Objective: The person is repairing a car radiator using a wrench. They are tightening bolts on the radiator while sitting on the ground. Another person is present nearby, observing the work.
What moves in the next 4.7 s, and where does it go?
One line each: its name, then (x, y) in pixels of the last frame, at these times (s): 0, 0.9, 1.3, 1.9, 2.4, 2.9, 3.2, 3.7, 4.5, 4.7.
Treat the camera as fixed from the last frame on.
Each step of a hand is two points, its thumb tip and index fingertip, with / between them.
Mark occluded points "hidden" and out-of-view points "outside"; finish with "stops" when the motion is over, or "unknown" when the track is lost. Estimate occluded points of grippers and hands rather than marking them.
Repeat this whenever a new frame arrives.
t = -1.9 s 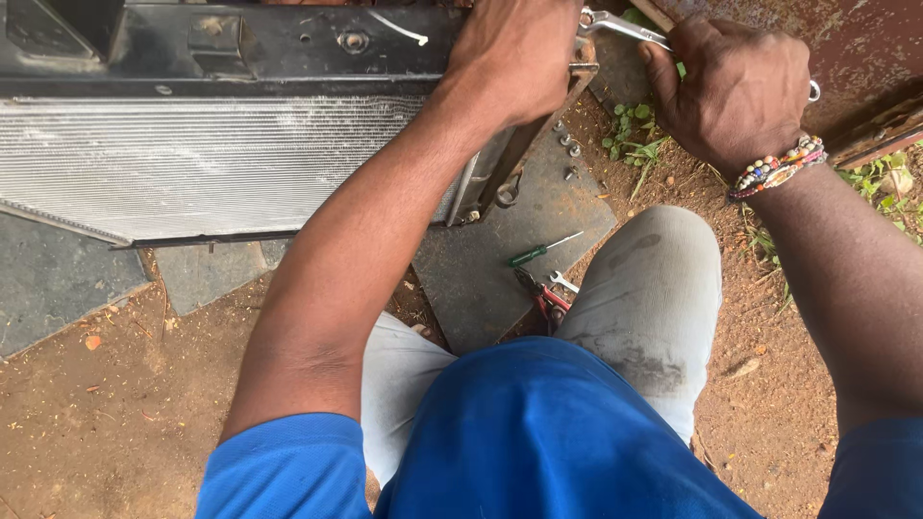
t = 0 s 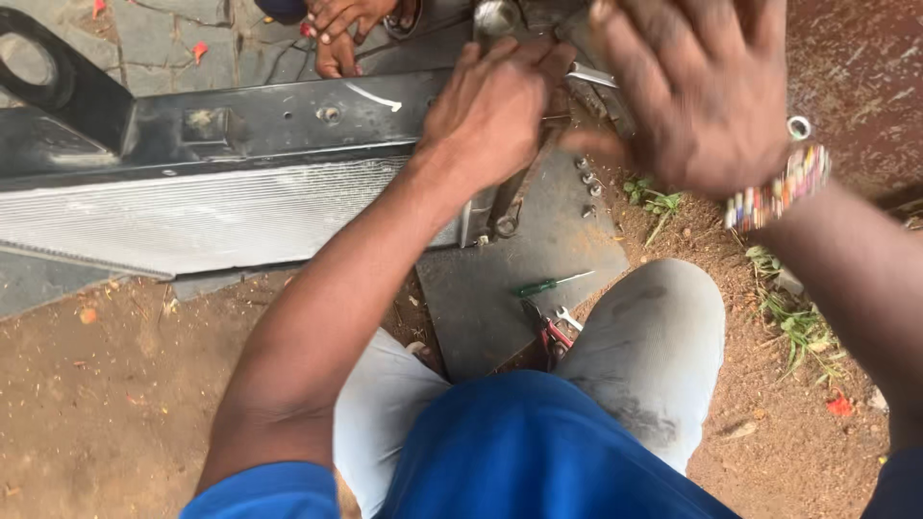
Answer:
long silver ring wrench: (678, 98) (667, 43) (677, 49) (690, 66) (645, 90) (634, 85) (637, 83) (637, 94) (652, 100) (651, 89)
car radiator with black frame: (252, 180) (256, 179) (244, 175) (245, 179) (243, 174) (240, 177) (240, 170) (221, 188) (225, 196) (228, 198)
left hand: (528, 85)/(556, 41) (532, 92)/(564, 36) (503, 75)/(554, 6) (508, 76)/outside (508, 70)/(555, 2) (513, 81)/(541, 27) (517, 82)/(535, 34) (534, 102)/(546, 39) (518, 114)/(535, 40) (517, 107)/(533, 33)
right hand: (577, 181)/(603, 69) (602, 99)/outside (689, 70)/(640, 25) (699, 86)/(654, 49) (650, 98)/(626, 36) (650, 105)/(622, 50) (649, 107)/(622, 40) (649, 111)/(672, 104) (660, 105)/(686, 125) (663, 100)/(685, 115)

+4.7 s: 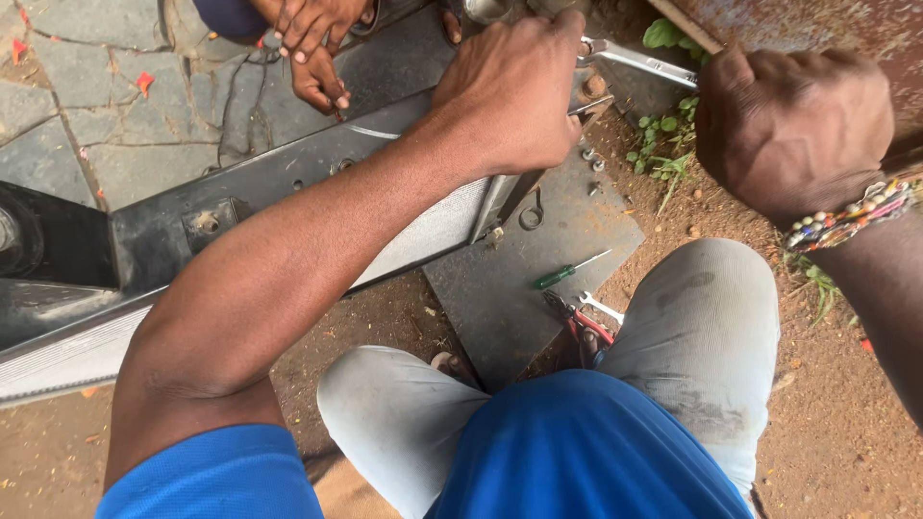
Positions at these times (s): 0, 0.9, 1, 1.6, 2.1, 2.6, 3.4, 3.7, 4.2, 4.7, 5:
long silver ring wrench: (697, 81) outside (736, 49) (678, 147) (652, 161) (664, 139) (671, 140) (674, 118) (690, 98) stops
car radiator with black frame: (245, 271) (249, 266) (250, 264) (255, 263) (257, 264) (261, 242) (275, 243) (276, 243) (264, 245) (258, 256) (256, 257)
left hand: (539, 116)/(548, 31) (535, 133)/(536, 63) (538, 129)/(538, 66) (540, 121)/(535, 61) (541, 119)/(535, 60) (541, 118)/(538, 52) (535, 108)/(537, 77) (532, 108)/(539, 59) (538, 111)/(535, 60) (532, 121)/(528, 71) (524, 114)/(526, 66)
right hand: (713, 92)/(740, 107) (727, 27)/outside (728, 62)/(725, 14) (696, 163)/(678, 83) (677, 181)/(671, 105) (677, 161)/(673, 95) (679, 156)/(666, 98) (690, 140)/(670, 90) (736, 120)/(661, 78) (693, 121)/(682, 82) (699, 100)/(727, 106)

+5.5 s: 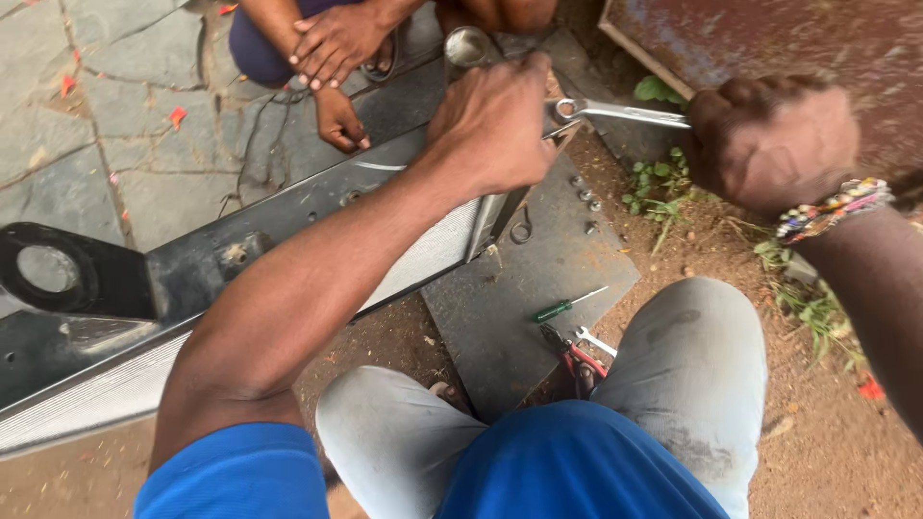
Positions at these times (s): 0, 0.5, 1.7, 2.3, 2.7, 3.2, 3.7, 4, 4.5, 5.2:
long silver ring wrench: (678, 121) (681, 101) (677, 126) (684, 115) (692, 69) (677, 73) (655, 90) (625, 49) (611, 35) (661, 87)
car radiator with black frame: (252, 296) (251, 287) (249, 322) (243, 301) (240, 294) (247, 297) (253, 310) (246, 298) stops
left hand: (521, 140)/(521, 71) (534, 126)/(525, 70) (549, 92)/(534, 73) (555, 85)/(544, 73) (552, 95)/(532, 90) (551, 86)/(534, 72) (543, 97)/(527, 83) (537, 91)/(524, 79) (541, 77)/(522, 58) (537, 77)/(523, 72)
right hand: (681, 120)/(711, 117) (654, 148)/(717, 104) outside/(815, 1) (862, 8)/(817, 16) outside outside/(840, 7) outside/(779, 15) outside outside (896, 48)/(797, 98)

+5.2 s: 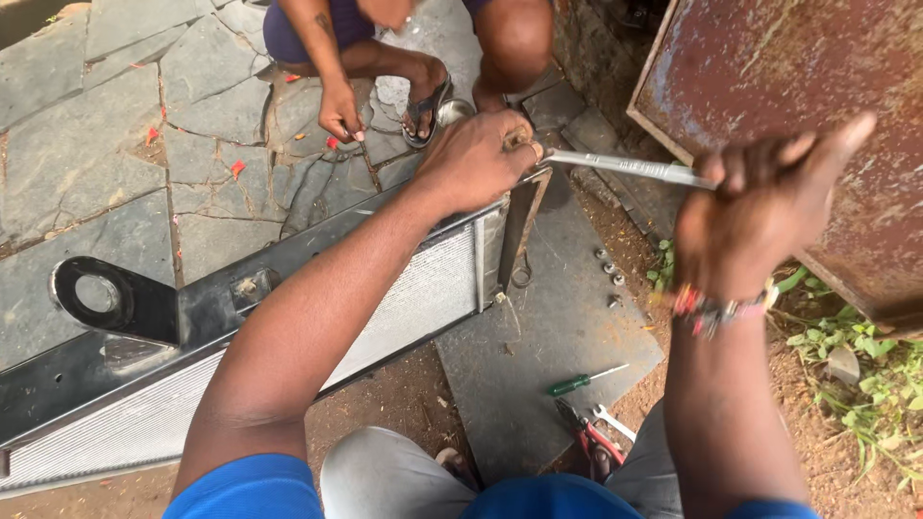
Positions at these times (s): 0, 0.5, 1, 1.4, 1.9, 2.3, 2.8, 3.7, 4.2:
long silver ring wrench: (649, 170) (634, 186) (649, 239) (646, 243) (662, 192) (662, 184) (659, 163) (640, 157) (591, 140)
left hand: (534, 155)/(525, 149) (539, 152)/(523, 141) (555, 190)/(542, 173) (558, 179)/(548, 175) (559, 189)/(544, 174) (561, 202)/(543, 174) (558, 206)/(536, 179) (552, 193)/(524, 186) (551, 185)/(522, 172)
right hand: (862, 154)/(774, 191) (668, 163)/(692, 173) (669, 261)/(684, 248) (671, 278)/(669, 245) (700, 214)/(690, 191) (720, 128)/(721, 142) (819, 74)/(771, 90) (768, 58)/(734, 71) outside

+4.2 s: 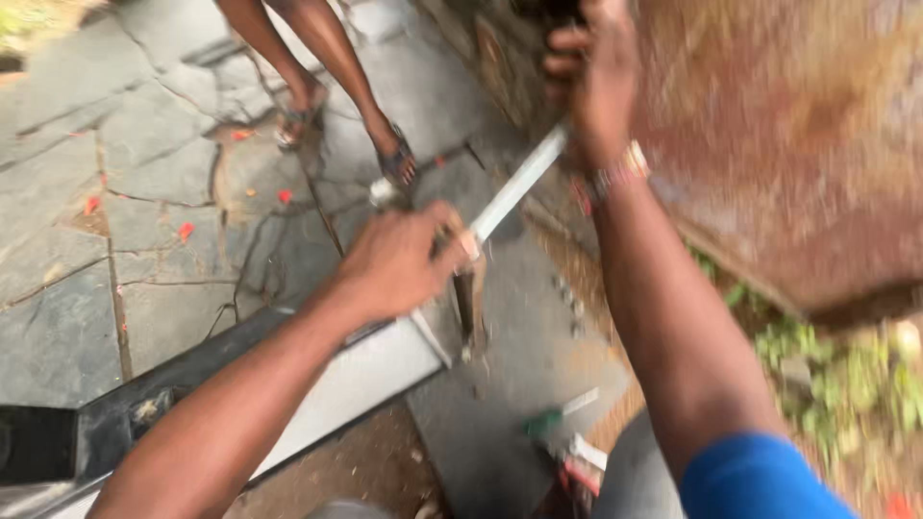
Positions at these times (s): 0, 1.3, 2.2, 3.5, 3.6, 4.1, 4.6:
long silver ring wrench: (528, 173) (517, 148) (581, 116) (577, 242) (576, 208) (578, 228) (561, 269)
car radiator with black frame: (187, 440) (200, 432) (185, 422) (188, 416) (183, 406) (187, 427) (183, 431)
left hand: (483, 232)/(455, 218) (491, 231)/(460, 217) (487, 204)/(477, 218) (466, 198)/(467, 209) (468, 204)/(465, 223) (468, 208)/(464, 220) (479, 211)/(473, 212)
right hand: (634, 11)/(605, 15) (532, 30)/(521, 35) (628, 57)/(620, 66) (615, 330)/(658, 283) (546, 177)/(595, 115) (601, 245)/(606, 223) (591, 301)/(587, 272)

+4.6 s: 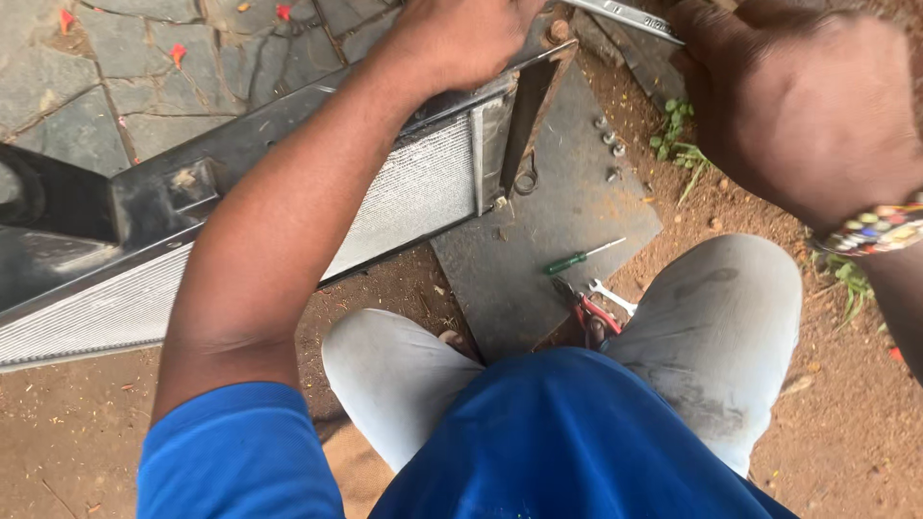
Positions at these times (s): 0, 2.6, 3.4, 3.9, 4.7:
long silver ring wrench: (656, 26) hidden (681, 82) (684, 68) (689, 72)
car radiator with black frame: (224, 238) hidden (248, 218) (239, 209) (236, 217)
right hand: (688, 66)/(688, 28) (712, 117)/(733, 96) (691, 112)/(713, 81) (687, 108)/(720, 73) (821, 179)/(825, 160)

